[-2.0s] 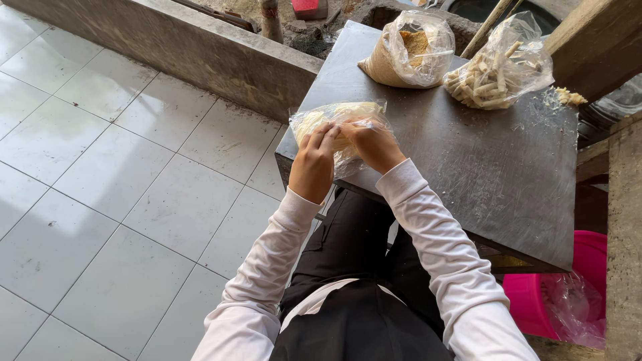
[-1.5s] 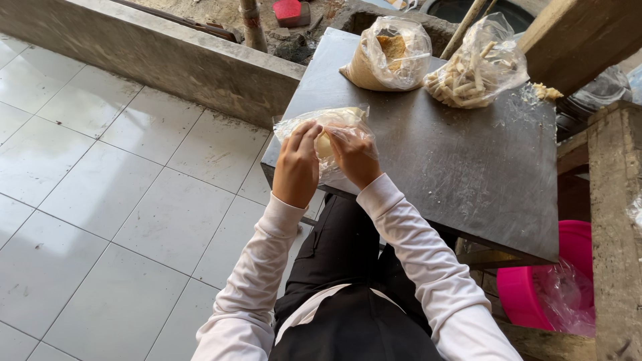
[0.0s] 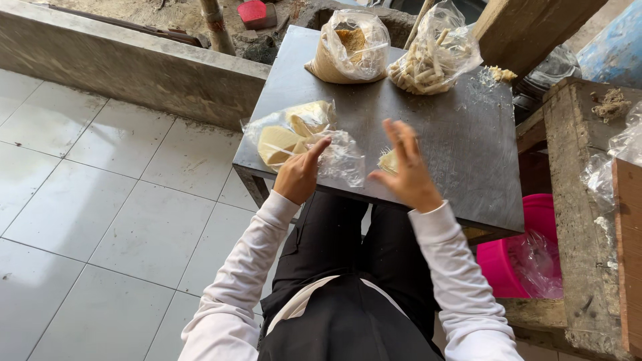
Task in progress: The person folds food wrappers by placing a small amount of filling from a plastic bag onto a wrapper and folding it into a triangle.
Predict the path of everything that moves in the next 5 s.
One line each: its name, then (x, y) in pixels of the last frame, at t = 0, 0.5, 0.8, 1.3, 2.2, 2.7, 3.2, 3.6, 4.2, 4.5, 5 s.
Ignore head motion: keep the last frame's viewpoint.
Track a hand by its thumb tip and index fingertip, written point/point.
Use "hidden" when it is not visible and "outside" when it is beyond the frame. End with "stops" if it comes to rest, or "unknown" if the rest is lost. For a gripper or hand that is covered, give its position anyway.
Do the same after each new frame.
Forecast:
clear plastic bag of wrappers: (296, 138) (299, 146) (305, 160) (320, 174) (288, 113) (299, 127) (299, 121) stops
stack of triangular wrappers: (389, 160) (389, 160) (389, 160) (389, 160) (389, 160) (389, 160) (428, 162) (418, 148) (435, 111) (422, 104) (425, 105)
left hand: (322, 159)/(327, 129) (295, 199)/(309, 197) (316, 196)/(313, 188) (325, 211)/(328, 196) (324, 145)/(288, 104) (332, 138)/(308, 105) (414, 162)/(411, 132) (402, 158)/(400, 128) (429, 110)/(433, 112) (420, 98)/(424, 98) (415, 112)/(427, 106)
right hand: (370, 175)/(389, 125) (356, 183)/(351, 177) (342, 208)/(340, 202) (366, 187)/(329, 185) (305, 107)/(324, 93) (377, 117)/(390, 100) (434, 170)/(446, 166) (417, 162)/(427, 150) (444, 99)/(444, 89) (438, 91)/(443, 79) (429, 106)/(428, 104)

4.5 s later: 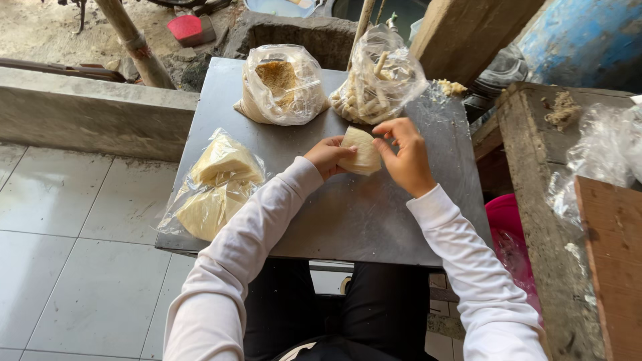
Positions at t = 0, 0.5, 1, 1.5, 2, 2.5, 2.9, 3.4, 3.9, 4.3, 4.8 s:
stack of triangular wrappers: (361, 151) (364, 155) (340, 134) (338, 133) (343, 136) (358, 147) (360, 149) (361, 153) (353, 154) (342, 135) (340, 137)
thin triangular wrapper: hidden hidden (411, 109) (374, 122) (369, 121) (376, 95) (376, 95) (376, 95) (376, 95) (376, 95) hidden
thin triangular wrapper: hidden hidden hidden hidden hidden hidden hidden hidden hidden (412, 129) (374, 154)
left hand: (359, 144)/(365, 140) (356, 159)/(370, 147) (334, 129)/(337, 121) (330, 129)/(333, 120) (336, 131)/(341, 123) (359, 161)/(366, 143) (362, 163)/(366, 142) (362, 165)/(367, 143) (360, 155)/(359, 145) (339, 130)/(336, 123) (339, 131)/(335, 124)
right hand: (375, 142)/(378, 128) (368, 158)/(366, 154) (427, 119)/(424, 117) (379, 162)/(373, 157) (366, 165)/(370, 158) (365, 159)/(366, 148) (367, 157)/(367, 151) (373, 154)/(373, 153) (361, 166)/(364, 148) (414, 126)/(414, 125) (381, 164)/(378, 162)

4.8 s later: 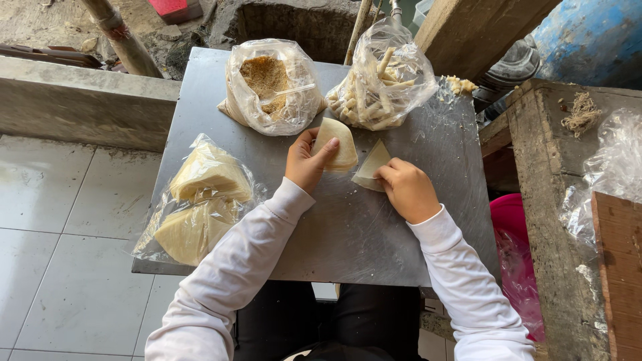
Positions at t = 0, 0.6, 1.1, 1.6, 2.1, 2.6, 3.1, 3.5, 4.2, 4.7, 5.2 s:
stack of triangular wrappers: (336, 145) (339, 147) (357, 161) (361, 161) (358, 165) (356, 166) (341, 147) stops
thin triangular wrapper: hidden hidden hidden hidden hidden (369, 161) (373, 170) stops
left hand: (334, 141)/(330, 130) (338, 142)/(334, 132) (344, 149)/(356, 147) (362, 176)/(362, 147) (365, 177)/(358, 148) (359, 165)/(356, 147) (339, 143)/(334, 128) (341, 144)/(336, 129) stops
right hand: (381, 178)/(378, 176) (380, 182)/(379, 179) (367, 184)/(374, 165) (368, 175)/(370, 172) (375, 168)/(369, 166) (374, 163)/(371, 161) (389, 174)/(385, 166) (381, 187)/(376, 179) (379, 190)/(378, 183) stops

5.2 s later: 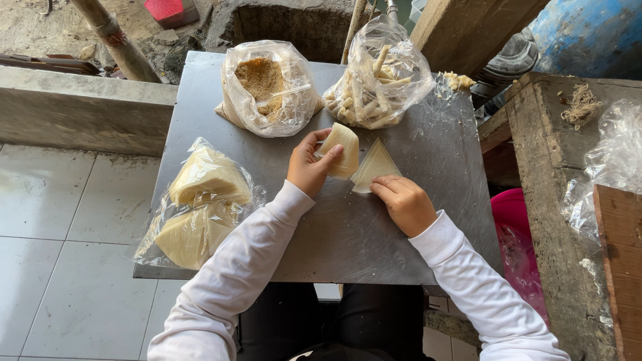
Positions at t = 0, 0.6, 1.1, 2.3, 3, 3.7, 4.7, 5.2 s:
stack of triangular wrappers: (341, 150) (361, 160) (354, 170) (347, 154) (366, 165) (361, 171) (341, 147) (342, 148)
thin triangular wrapper: (375, 170) (368, 191) hidden hidden hidden hidden hidden hidden
thin triangular wrapper: hidden hidden (367, 169) (375, 180) (375, 197) (375, 197) hidden hidden
thin triangular wrapper: hidden hidden hidden hidden hidden (372, 162) (376, 180) (378, 177)
left hand: (338, 148)/(335, 132) (351, 156)/(360, 147) (361, 167)/(357, 153) (333, 134)/(345, 129) (363, 176)/(365, 144) (364, 170)/(367, 149) (339, 145)/(334, 129) (341, 146)/(336, 130)
right hand: (381, 191)/(374, 184) (365, 172)/(367, 165) (366, 179)/(368, 165) (369, 199)/(376, 185) (372, 173)/(374, 167) (380, 173)/(376, 170) (386, 184)/(381, 179) (383, 199)/(375, 189)

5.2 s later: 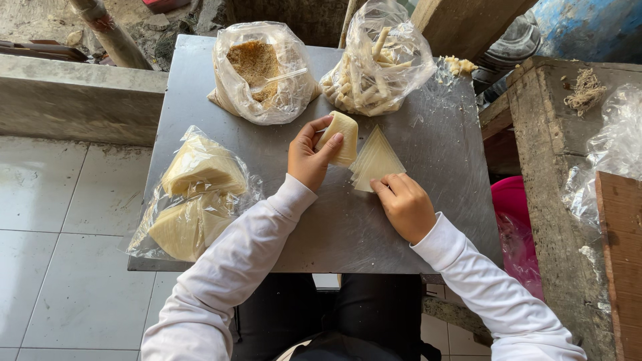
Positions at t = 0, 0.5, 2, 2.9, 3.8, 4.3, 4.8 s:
stack of triangular wrappers: (340, 138) (342, 139) (346, 142) (349, 144) (364, 154) (365, 154) (361, 163)
thin triangular wrapper: hidden hidden (411, 145) (378, 182) (370, 195) stops
left hand: (339, 136)/(334, 119) (340, 137)/(336, 121) (344, 141)/(337, 119) (346, 143)/(340, 120) (359, 162)/(358, 129) stops
right hand: (382, 191)/(374, 181) (383, 192)/(374, 182) (403, 159)/(400, 155) (380, 206)/(375, 200) (367, 166)/(372, 159) (361, 173)/(369, 163) (386, 151)/(388, 150)

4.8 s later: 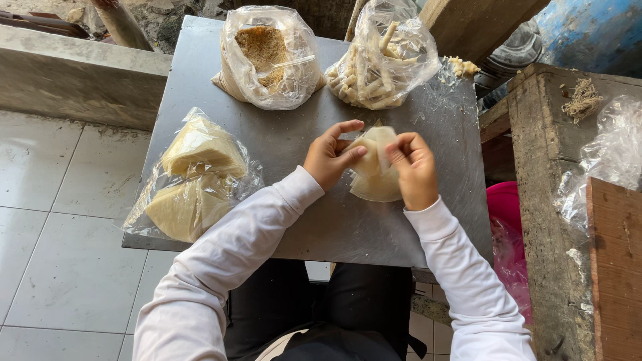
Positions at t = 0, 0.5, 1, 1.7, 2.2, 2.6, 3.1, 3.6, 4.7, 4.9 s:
stack of triangular wrappers: (363, 155) (342, 131) (340, 130) (342, 132) (365, 149) (366, 137) (357, 135) (343, 123) (366, 142) (369, 151)
thin triangular wrapper: (381, 145) (375, 179) (373, 177) (372, 177) (371, 189) (371, 189) (371, 189) hidden hidden hidden
thin triangular wrapper: hidden hidden hidden hidden hidden hidden (424, 134) (374, 185) (368, 197) (368, 197)
left hand: (363, 150)/(361, 124) (338, 130)/(332, 109) (337, 129)/(331, 107) (339, 131)/(334, 110) (354, 156)/(359, 118) (364, 156)/(360, 114) (342, 138)/(334, 106) (337, 130)/(327, 101) (361, 158)/(357, 114) (367, 165)/(368, 127)
right hand: (389, 145)/(391, 144) (393, 170)/(387, 163) (378, 195)/(369, 187) (370, 201)/(362, 190) (369, 172)/(382, 157) (369, 159)/(374, 146) (439, 132)/(436, 127) (385, 200)/(378, 191) (378, 182)/(386, 169) (368, 170)/(380, 153)

